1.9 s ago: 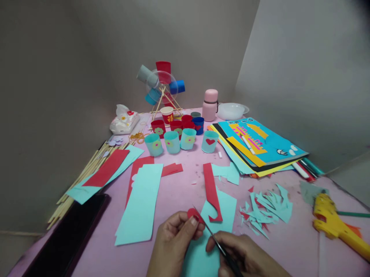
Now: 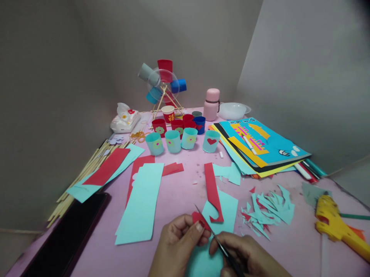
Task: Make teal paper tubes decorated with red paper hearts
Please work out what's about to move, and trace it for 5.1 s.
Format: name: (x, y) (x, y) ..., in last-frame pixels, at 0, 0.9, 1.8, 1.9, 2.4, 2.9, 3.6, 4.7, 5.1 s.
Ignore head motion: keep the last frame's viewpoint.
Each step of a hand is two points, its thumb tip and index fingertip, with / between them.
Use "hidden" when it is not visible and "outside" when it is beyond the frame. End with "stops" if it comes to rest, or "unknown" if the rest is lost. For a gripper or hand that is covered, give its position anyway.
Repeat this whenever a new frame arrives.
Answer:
black scissors: (219, 244) (219, 243) (218, 243) (217, 242) (217, 243) (217, 243) (218, 243) (256, 181) (262, 163)
red paper heart: (200, 220) (199, 219) (198, 219) (198, 219) (197, 219) (197, 219) (198, 220) (197, 215) (197, 213)
right hand: outside/(213, 262) outside/(216, 264) outside/(212, 261) outside/(213, 261) outside/(214, 262) outside/(208, 260) (215, 276)/(213, 265) (250, 189)/(247, 177) (249, 162)/(248, 155)

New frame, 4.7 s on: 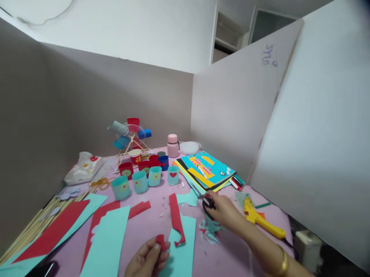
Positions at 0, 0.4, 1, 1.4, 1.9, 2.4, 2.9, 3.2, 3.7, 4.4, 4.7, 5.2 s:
black scissors: (204, 200) (208, 185) (211, 191) stops
red paper heart: (164, 244) (164, 242) (173, 247) (175, 249) (174, 254) (172, 250) (171, 252) (161, 247) (161, 245) (185, 237) (186, 238) (198, 219)
red paper strip with cutout: (176, 217) (176, 217) (176, 217) (176, 217) (176, 217) (176, 217) (176, 217) (178, 217) (202, 181) (205, 184) stops
teal paper sheet: (180, 252) (180, 252) (180, 252) (180, 252) (180, 252) (180, 252) (180, 252) (180, 252) (180, 252) (180, 252) (180, 266) (153, 258)
curved red paper scrap: hidden hidden hidden hidden hidden hidden hidden hidden hidden (165, 250) (160, 261) (160, 261)
right hand: (204, 209)/(202, 200) (201, 188)/(201, 183) (173, 248)/(170, 255) (176, 248)/(172, 260) (175, 254)/(169, 260) (174, 253)/(167, 257) (176, 244)/(172, 255) (182, 233)/(186, 220) (206, 194)/(202, 187) (187, 236)/(186, 244) (186, 237)/(188, 244) (198, 216)/(199, 223)

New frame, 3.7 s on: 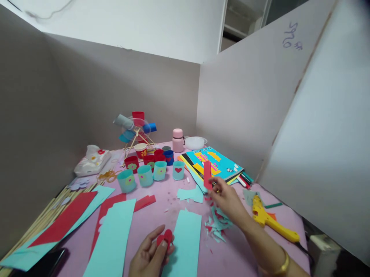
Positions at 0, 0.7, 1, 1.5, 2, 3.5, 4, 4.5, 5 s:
red paper heart: (165, 239) (189, 233) (191, 234) (203, 216) (198, 219) (189, 240) (191, 239) (192, 236) (155, 217)
teal paper sheet: (185, 246) (185, 246) (182, 258) (160, 250) (173, 251) (179, 256) (180, 257) (154, 227) (140, 230)
curved red paper scrap: hidden (169, 245) (164, 255) stops
left hand: (170, 235)/(163, 226) (172, 249)/(170, 245) outside/(169, 276) (148, 241)/(142, 241) (166, 240)/(163, 231) (177, 273)/(165, 270) (166, 265)/outside (142, 213)/(147, 211) (149, 248)/(154, 234)
right hand: (212, 191)/(208, 183) (191, 232)/(191, 240) (190, 232)/(193, 240) (203, 212)/(205, 219) (199, 216)/(201, 223) (195, 240)/(187, 244) (196, 241)/(188, 245) (196, 237)/(189, 241) (161, 215)/(155, 223)

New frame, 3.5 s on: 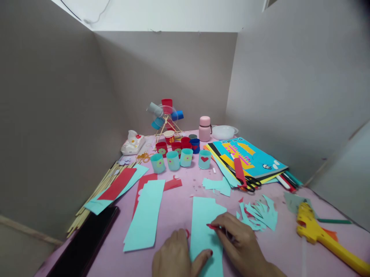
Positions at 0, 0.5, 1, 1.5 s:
red paper heart: (213, 226) (215, 226) (216, 224) (180, 197)
teal paper sheet: (203, 240) (206, 243) (180, 208) (167, 207)
left hand: (199, 250)/(188, 243) (190, 240)/(187, 250) (169, 191)/(174, 191) (175, 221)/(179, 211)
right hand: (219, 228)/(211, 230) (220, 229)/(212, 231) (220, 226)/(213, 228) (186, 197)/(180, 202)

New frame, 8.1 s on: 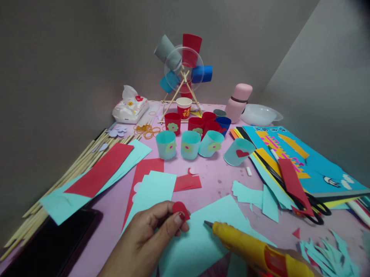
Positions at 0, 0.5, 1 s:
red paper heart: (181, 211) (186, 221) (186, 219)
left hand: (185, 214)/(187, 233) (189, 223)/(183, 241) (188, 217)/(186, 236)
right hand: (234, 245)/(222, 230) (222, 245)/(214, 231) (220, 242)/(211, 231)

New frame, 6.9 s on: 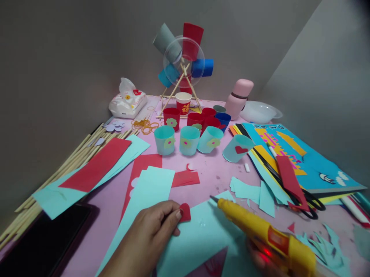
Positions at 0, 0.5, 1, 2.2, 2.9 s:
red paper heart: (184, 212) (182, 211) hidden (200, 223) (199, 219)
yellow glue gun: (268, 235) outside outside outside hidden
left hand: (182, 210)/(183, 227) (185, 210)/(182, 210) unknown
right hand: (234, 240)/(226, 227) (368, 255)/(365, 260) outside (209, 215)/(208, 224) (207, 212)/(205, 218)

